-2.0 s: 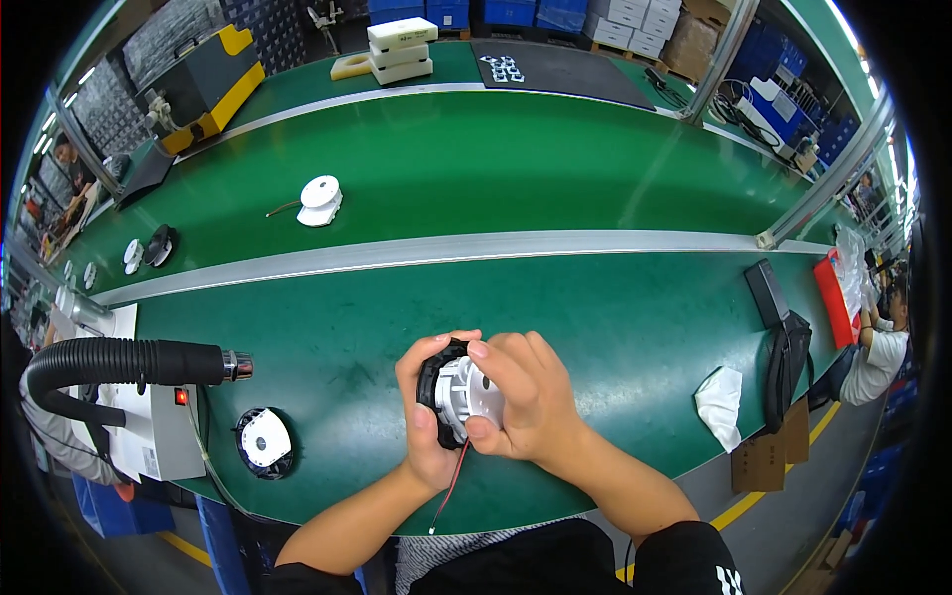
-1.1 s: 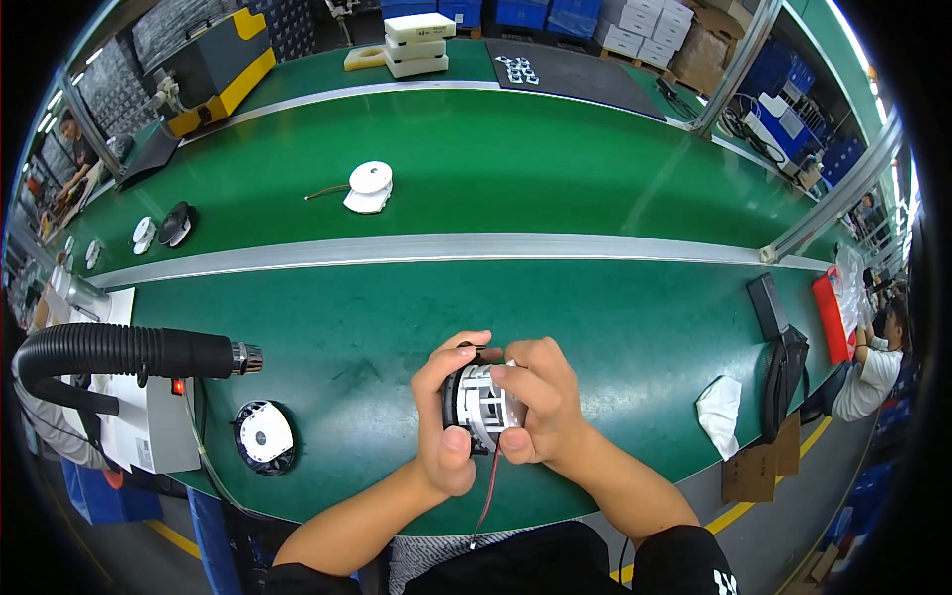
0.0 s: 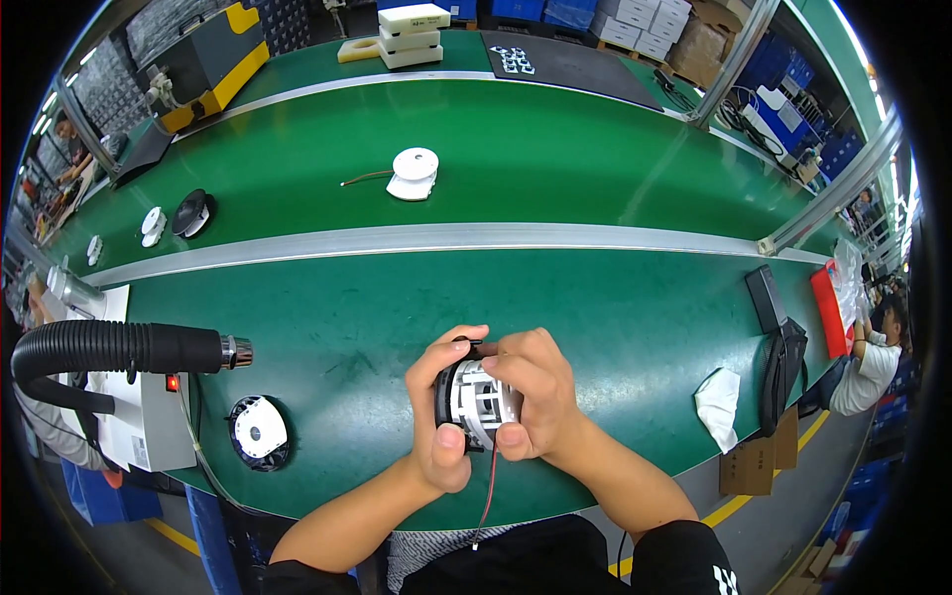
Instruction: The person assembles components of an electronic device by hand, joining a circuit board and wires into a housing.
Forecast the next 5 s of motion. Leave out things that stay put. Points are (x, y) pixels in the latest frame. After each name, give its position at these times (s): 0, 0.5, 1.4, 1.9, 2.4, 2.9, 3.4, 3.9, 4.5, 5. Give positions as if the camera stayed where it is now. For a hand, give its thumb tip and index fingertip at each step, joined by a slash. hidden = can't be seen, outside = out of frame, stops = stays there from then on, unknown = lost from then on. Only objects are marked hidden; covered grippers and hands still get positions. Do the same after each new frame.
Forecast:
black and white motor assembly with red wire: (476, 399) (471, 401) (470, 402) (469, 401) (469, 401) (482, 398) (503, 426) (464, 385) (618, 235) (690, 203)
right hand: (496, 437)/(485, 360) (488, 438)/(480, 365) (484, 442)/(479, 373) (474, 439)/(473, 375) (471, 440)/(467, 367) (588, 445)/(541, 315) (583, 398)/(527, 315) (483, 390)/(503, 297) (624, 251)/(642, 179) (634, 165)/(653, 144)

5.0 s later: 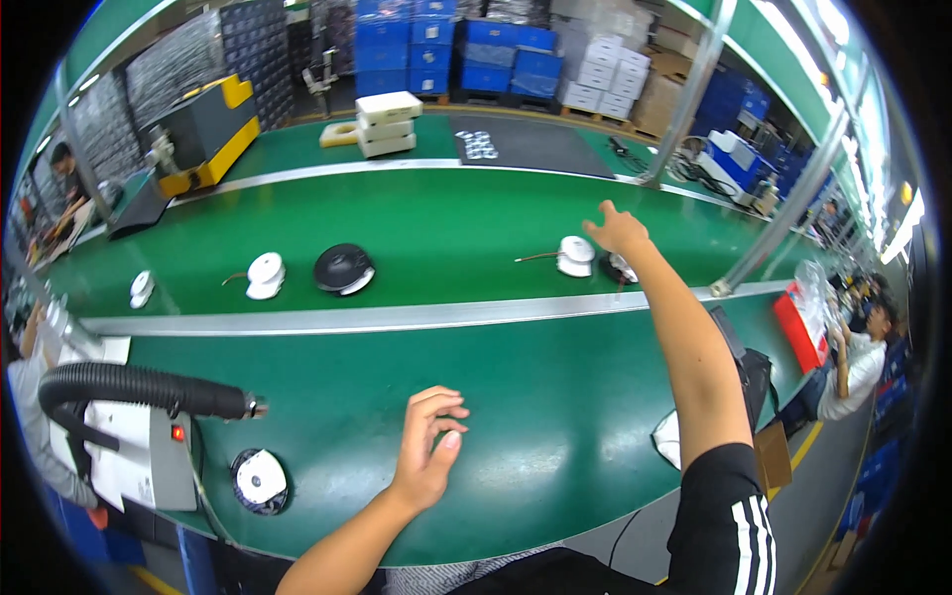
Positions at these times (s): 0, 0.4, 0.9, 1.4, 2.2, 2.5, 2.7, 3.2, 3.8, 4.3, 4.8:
white motor module with red wire: (576, 256) (581, 259) (698, 389) (587, 410) (621, 450) (653, 582) outside (305, 440) (293, 448) (302, 426) (527, 474)
round black housing with white insert: (342, 266) (342, 266) (414, 265) (453, 267) (492, 568) (297, 427) (283, 425) (298, 420) (270, 422) (274, 412) (369, 389)
round black housing with white insert: (353, 281) (353, 281) (420, 280) (438, 279) (457, 516) stops
left hand: (456, 433)/(450, 397) (458, 428)/(455, 398) (423, 302)/(405, 260) (431, 299)/(425, 259) (468, 525)/(454, 473) (253, 389)/(289, 365) (252, 383)/(285, 343) (276, 384)/(306, 361) (259, 390)/(282, 368) (255, 386)/(272, 365) (302, 346)/(352, 317)
right hand: (588, 237)/(606, 215) (566, 246)/(585, 228) (654, 349)/(611, 314) (556, 431)/(551, 382) (549, 415)/(543, 386) (585, 375)/(580, 343) (599, 374)/(577, 340) (364, 327)/(340, 324) (333, 359)/(312, 359) (316, 359)/(297, 366) (528, 392)/(451, 386)

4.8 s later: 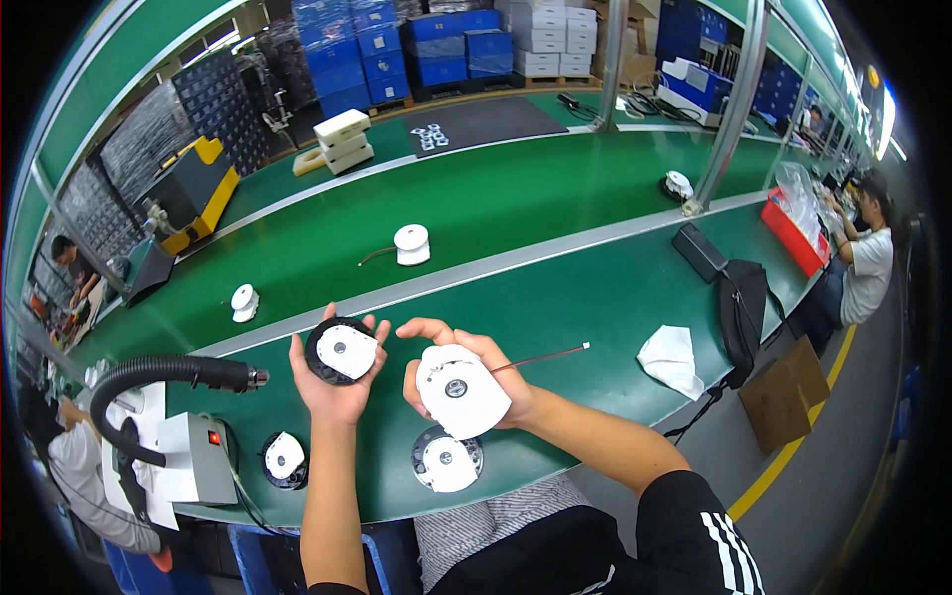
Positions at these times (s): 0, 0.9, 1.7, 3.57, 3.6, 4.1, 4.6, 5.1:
white motor module with red wire: (460, 390) (441, 394) (444, 402) (503, 283) (510, 259) (578, 191) (600, 195) (600, 195)
white motor module with red wire: (412, 244) (412, 244) (412, 244) (412, 244) (412, 244) (412, 244) (562, 207) (499, 254)
round black housing with white insert: (341, 351) (411, 393) (419, 398) (487, 288) (494, 265) (570, 193) (596, 201) (596, 201)
round black housing with white insert: (448, 458) (448, 458) (448, 458) (448, 458) (448, 458) (448, 458) (460, 463) (342, 405)
left hand: (294, 337)/(330, 306) (386, 383)/(410, 339) (402, 392)/(416, 344) (409, 367)/(395, 331) (410, 362)/(397, 334) (398, 360)/(401, 351) (438, 454)/(419, 454) (307, 396)/(331, 365)
right hand: (455, 323)/(397, 333) (439, 389)/(435, 333) (437, 402)/(427, 347) (501, 324)/(502, 260) (515, 299)/(520, 241) (572, 187)/(586, 164) (550, 203)/(561, 181) (513, 216)/(479, 225)

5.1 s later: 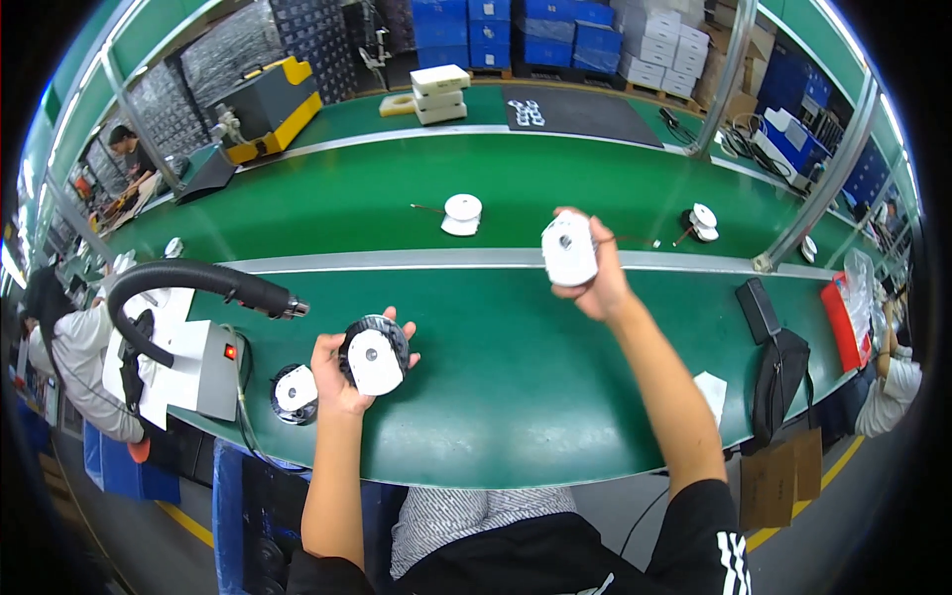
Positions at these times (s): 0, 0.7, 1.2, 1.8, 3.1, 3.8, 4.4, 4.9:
white motor module with red wire: (570, 248) (318, 341) (303, 345) (295, 331) (477, 350) (474, 361) (480, 363) (480, 366)
round black housing with white insert: (373, 356) (329, 330) (325, 331) (322, 331) (457, 320) (455, 318) (461, 319) (463, 319)
left hand: (339, 337)/(373, 312) (320, 324)/(342, 299) (318, 329)/(338, 298) (318, 325)/(338, 294) (412, 350)/(438, 301) (431, 371)/(445, 315) (437, 373)/(452, 318) (440, 371)/(454, 319)
right hand: (597, 216)/(561, 214) (380, 289)/(352, 300) (369, 291)/(339, 303) (368, 277)/(336, 303) (473, 360)/(497, 301) (468, 370)/(488, 311) (469, 372)/(493, 312) (468, 377)/(496, 313)

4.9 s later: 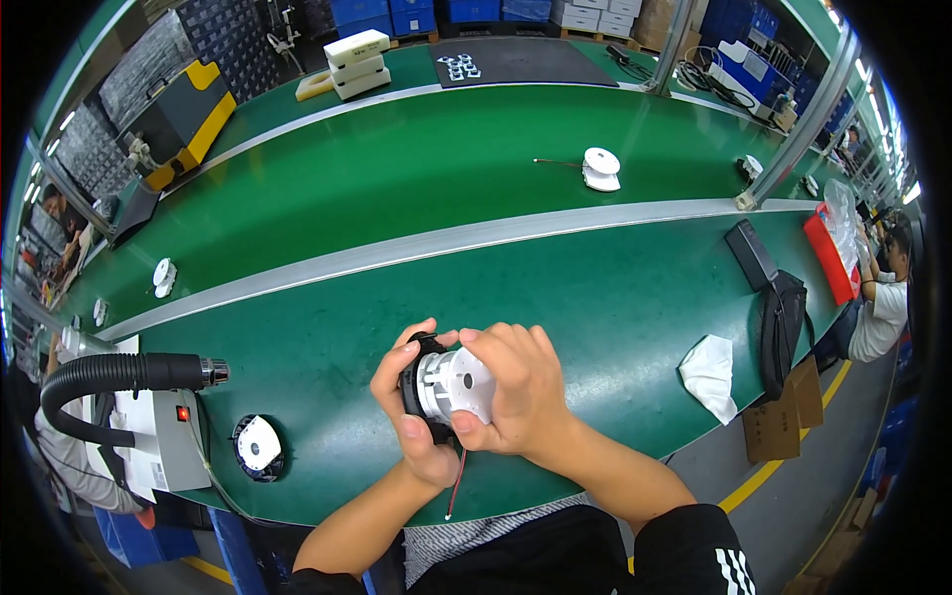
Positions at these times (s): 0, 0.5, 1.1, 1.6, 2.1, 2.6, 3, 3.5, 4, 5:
white motor module with red wire: (457, 387) (458, 388) (459, 388) (446, 387) (499, 432) (493, 411) (450, 357) (647, 98) (670, 174) (670, 174)
white motor module with red wire: (601, 168) (601, 168) (601, 168) (601, 168) (601, 168) (601, 168) (601, 168) (601, 168) (700, 157) (649, 494)
round black housing with white insert: (419, 387) (422, 388) (429, 391) (415, 389) (473, 426) (469, 400) (418, 356) (630, 105) (654, 183) (654, 183)
left hand: (407, 422)/(410, 344) (418, 424)/(418, 347) (440, 423)/(424, 344) (439, 414)/(414, 336) (515, 465)/(501, 393) (498, 436)/(490, 360) (378, 362)/(402, 303) (388, 345)/(407, 308) (395, 364)/(421, 335) (250, 456)/(216, 448)
right hand: (445, 419)/(464, 333) (446, 416)/(462, 336) (460, 415)/(460, 334) (436, 442)/(434, 333) (590, 443)/(544, 340) (577, 389)/(532, 326) (449, 375)/(430, 289) (546, 153)/(562, 123) (695, 161)/(711, 157) (688, 341)/(638, 310)

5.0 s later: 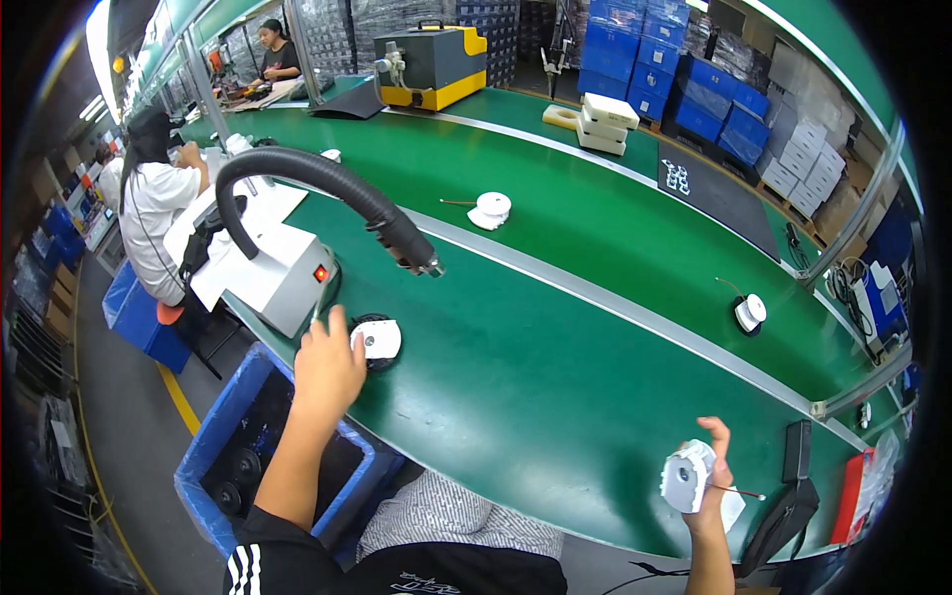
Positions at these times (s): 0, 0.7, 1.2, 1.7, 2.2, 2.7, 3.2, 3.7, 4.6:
white motor module with red wire: (687, 476) (608, 416) (611, 401) (570, 388) (434, 301) (423, 292) (481, 330) (660, 401) (586, 383)
round black housing with white insert: (373, 341) (395, 309) (465, 296) (461, 300) (404, 272) (404, 273) (437, 280) (500, 338) (541, 372)
left hand: (360, 339)/(336, 314) (370, 288)/(403, 275) (430, 254)/(476, 243) (422, 257)/(477, 247) (365, 267)/(386, 242) (367, 267)/(389, 241) (400, 251)/(441, 241) (484, 287)/(539, 302) (544, 380)/(567, 328)
right hand: (724, 453)/(703, 421) (655, 373)/(618, 343) (653, 384)/(621, 357) (626, 373)/(596, 346) (516, 294)/(470, 300) (507, 289)/(459, 299) (541, 317)/(487, 314) (657, 368)/(594, 352) (560, 408)/(601, 365)

